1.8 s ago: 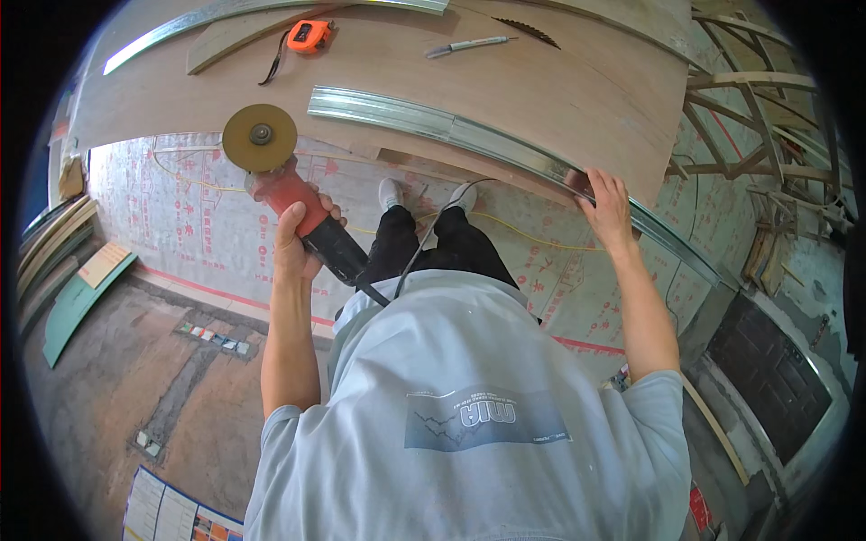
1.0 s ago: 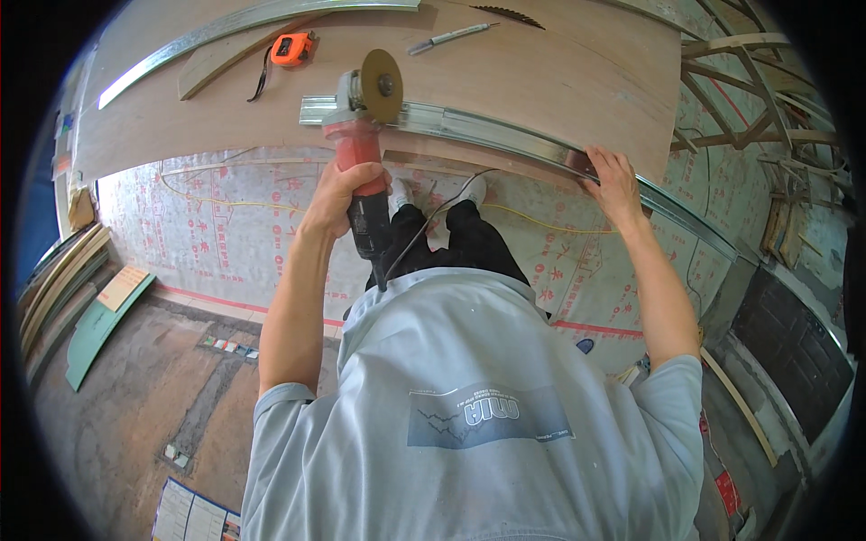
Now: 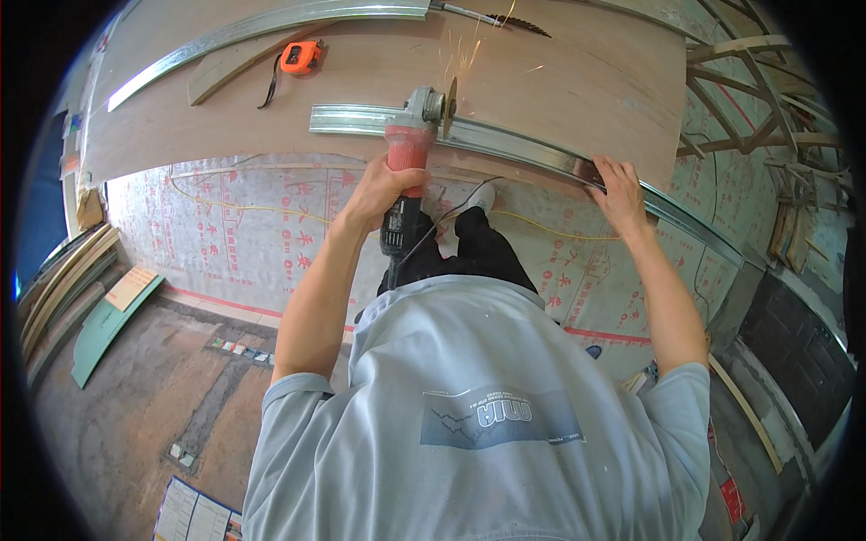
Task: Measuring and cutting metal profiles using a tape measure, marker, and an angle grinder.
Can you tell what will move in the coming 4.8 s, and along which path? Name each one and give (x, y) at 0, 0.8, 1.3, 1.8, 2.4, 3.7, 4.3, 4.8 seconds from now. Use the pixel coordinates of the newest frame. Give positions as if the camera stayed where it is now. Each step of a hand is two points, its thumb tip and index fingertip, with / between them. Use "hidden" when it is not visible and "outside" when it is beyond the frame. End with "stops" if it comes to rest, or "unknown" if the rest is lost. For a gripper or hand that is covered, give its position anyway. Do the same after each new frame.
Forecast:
red angle grinder: (409, 157) (398, 195) (349, 221) (285, 289) (411, 90) (673, 358) (705, 317) (707, 314)
long metal profile: (544, 154) (547, 157) (676, 93) outside outside stops
long metal profile: hidden hidden (545, 153) (545, 153) (545, 153) (600, 161) (595, 37) (485, 132)
left hand: (427, 174)/(419, 168) (416, 213)/(410, 208) (366, 228)/(366, 219) (297, 290)/(295, 269) (458, 98)/(456, 86) (590, 174)/(599, 147) outside (433, 121)/(397, 117)
right hand: (593, 189)/(595, 156) (591, 188)/(593, 155) (628, 90)/(617, 43) outside (481, 185)/(485, 120) (642, 355)/(653, 354) (685, 318)/(689, 315) (685, 320)/(690, 315)

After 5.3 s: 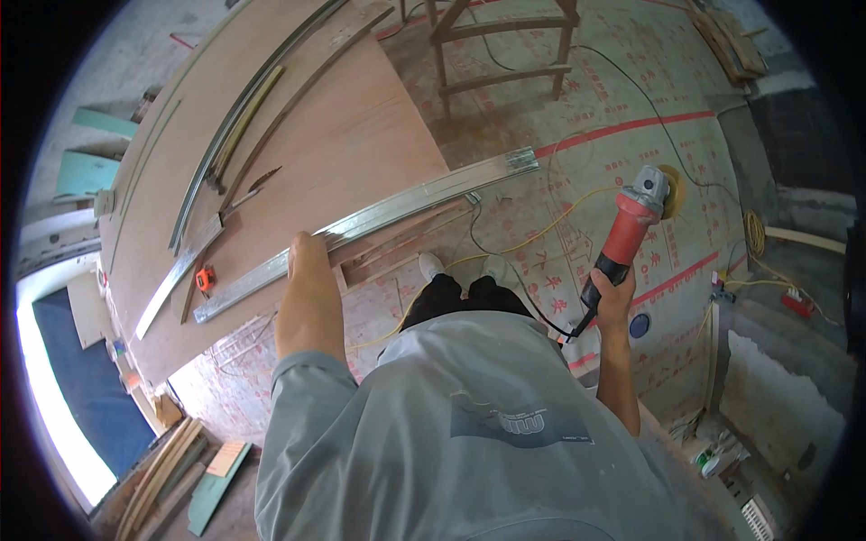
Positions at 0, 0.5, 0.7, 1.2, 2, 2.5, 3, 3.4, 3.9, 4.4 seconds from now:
red angle grinder: (625, 237) (604, 223) (587, 223) (619, 214) (456, 195) stops
long metal profile: (363, 223) (382, 215) (382, 214) (395, 203) stops
left hand: (299, 233)/(295, 260) (380, 234)/(363, 202) (375, 235)/(362, 205) (398, 220)/(386, 193) (434, 204)/(422, 177) stops
right hand: (595, 270)/(607, 255) (578, 260)/(590, 249) (567, 256)/(580, 246) (590, 250)/(604, 233) (463, 243)/(482, 220) stops

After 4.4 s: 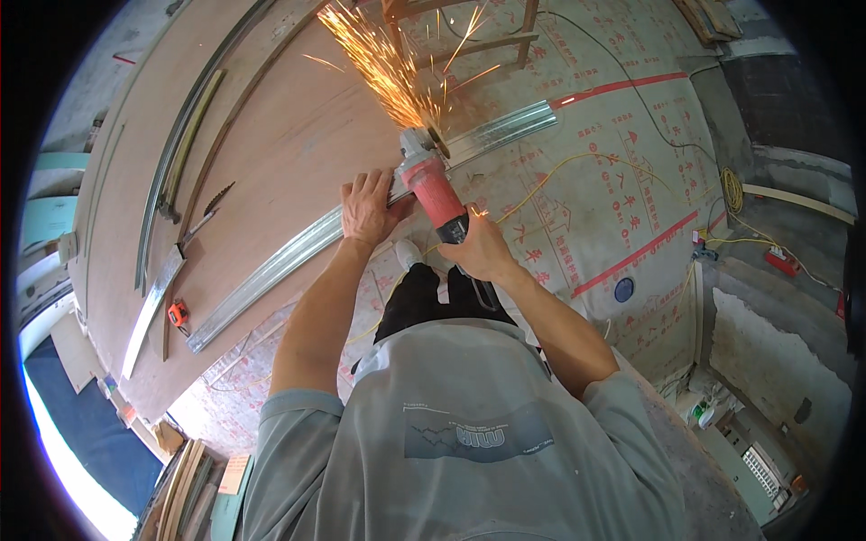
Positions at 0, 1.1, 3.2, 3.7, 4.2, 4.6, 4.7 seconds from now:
red angle grinder: (434, 193) (436, 200) (444, 209) (428, 219) (321, 347) (353, 393) (352, 401)
long metal profile: (363, 206) (362, 209) (329, 225) (320, 242) stops
left hand: (410, 199)/(394, 169) (407, 199)/(392, 172) (404, 198)/(388, 169) (423, 261)/(422, 231) (316, 343)/(327, 338) (333, 389)/(334, 390) (333, 397)/(336, 398)
right hand: (444, 246)/(463, 220) (447, 254)/(465, 229) (454, 267)/(470, 249) (449, 283)/(464, 241) (496, 233)/(493, 226) (460, 189)/(466, 190) (448, 177)/(457, 175)

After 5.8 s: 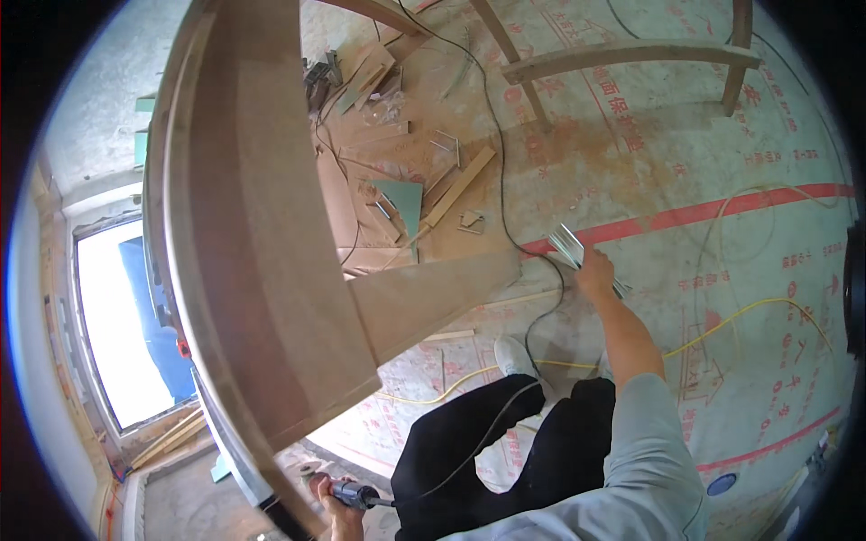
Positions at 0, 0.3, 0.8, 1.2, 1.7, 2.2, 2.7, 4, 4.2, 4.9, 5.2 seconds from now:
red angle grinder: (344, 492) (328, 507) (275, 536) (237, 498) (208, 478) outside outside (560, 520) (563, 520) outside outside
short metal profile offcut: (585, 260) (573, 261) (178, 310) (200, 301) (186, 311) stops
short metal profile offcut: (582, 262) (561, 275) (125, 367) (180, 331) (187, 320) stops
medium-length metal profile piece: hidden hidden hidden hidden hidden hidden hidden (406, 138) (445, 129) (652, 97) (346, 248)
left hand: (323, 478)/(334, 476) (311, 494)/(323, 496) (265, 528)/(279, 526) (231, 498)/(240, 486) (207, 486)/(215, 471) outside outside (537, 529)/(542, 516) (536, 531)/(545, 521) outside outside
right hand: (581, 265)/(582, 246) (564, 267)/(585, 239) (235, 314)/(211, 267) (247, 297)/(206, 247) (675, 112)/(667, 24) (601, 199)/(609, 202) (449, 162)/(453, 166) (425, 126)/(421, 117) (455, 110)/(458, 109) unknown

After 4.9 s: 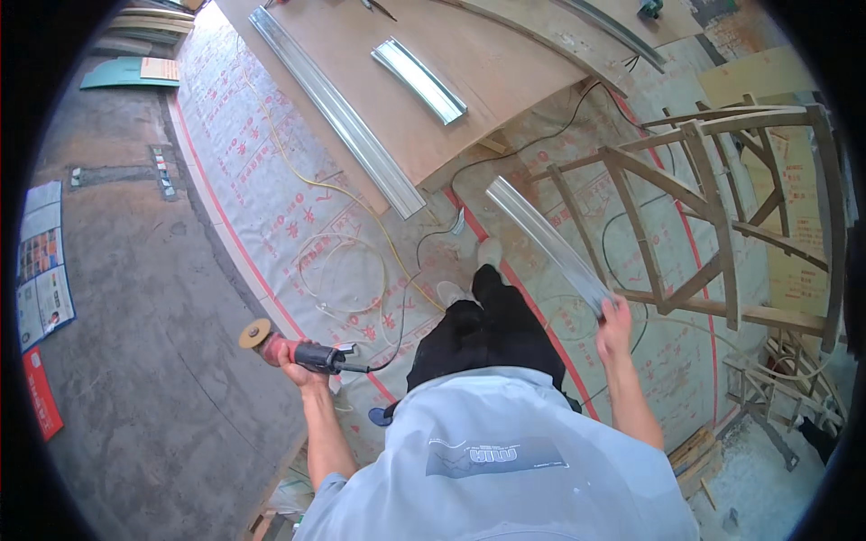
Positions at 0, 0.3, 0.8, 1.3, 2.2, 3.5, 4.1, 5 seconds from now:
red angle grinder: (291, 352) (258, 331) (207, 222) (264, 126) (459, 340) (422, 311) (421, 290) (428, 214)
short metal profile offcut: (421, 78) (421, 78) (421, 78) (421, 78) (427, 81) (409, 121) stops
medium-length metal profile piece: (552, 243) (499, 192) (428, 130) (403, 117) stops
left hand: (279, 345)/(300, 340) (249, 326)/(269, 317) (203, 221)/(220, 208) (268, 129)/(293, 128) (430, 97)/(440, 96) (416, 134)/(431, 129) (413, 134)/(430, 128) (411, 142)/(430, 134)
right hand: (601, 298)/(602, 292) (575, 257)/(572, 251) (483, 179)/(485, 178) (280, 223)/(314, 172) (403, 325)/(435, 332) (371, 303)/(402, 311) (368, 285)/(400, 293) (372, 224)/(402, 227)

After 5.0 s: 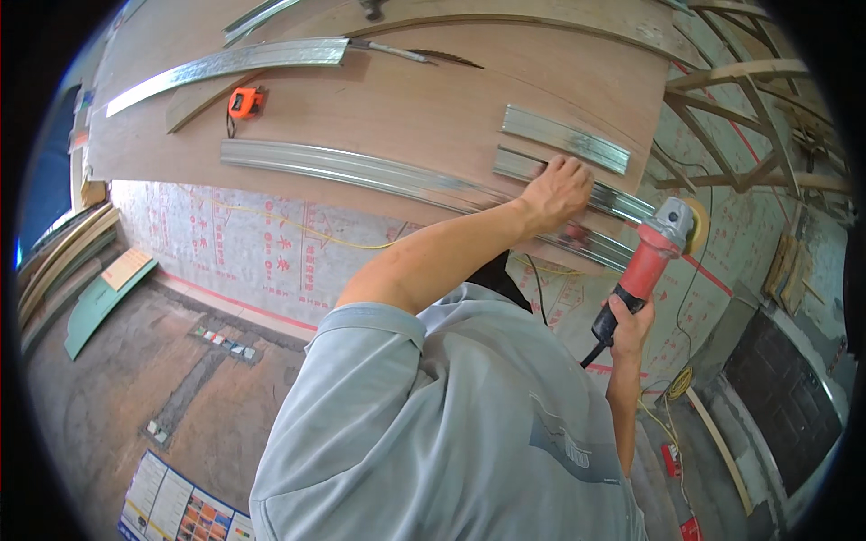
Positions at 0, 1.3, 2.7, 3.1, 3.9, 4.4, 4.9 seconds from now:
red angle grinder: (647, 266) (615, 242) (569, 232) (592, 262) (630, 251) (617, 221) (617, 221)
short metal profile offcut: (575, 187) (548, 178) (546, 172) (553, 148) (563, 137) stops
medium-length metal profile piece: (579, 193) (566, 186) (577, 182) (571, 180) (604, 191) (615, 202) (613, 201)
left hand: (573, 198)/(582, 181) (552, 191)/(574, 169) (541, 179)/(570, 159) (552, 157)/(577, 133) (587, 200)/(608, 177) (610, 199)/(600, 179) (610, 201)/(603, 176)
right hand: (612, 297)/(626, 281) (584, 282)/(604, 264) (542, 278)/(561, 268) (558, 302)/(579, 288) (599, 286)/(618, 274) (592, 259)/(609, 248) (594, 261)/(609, 246)

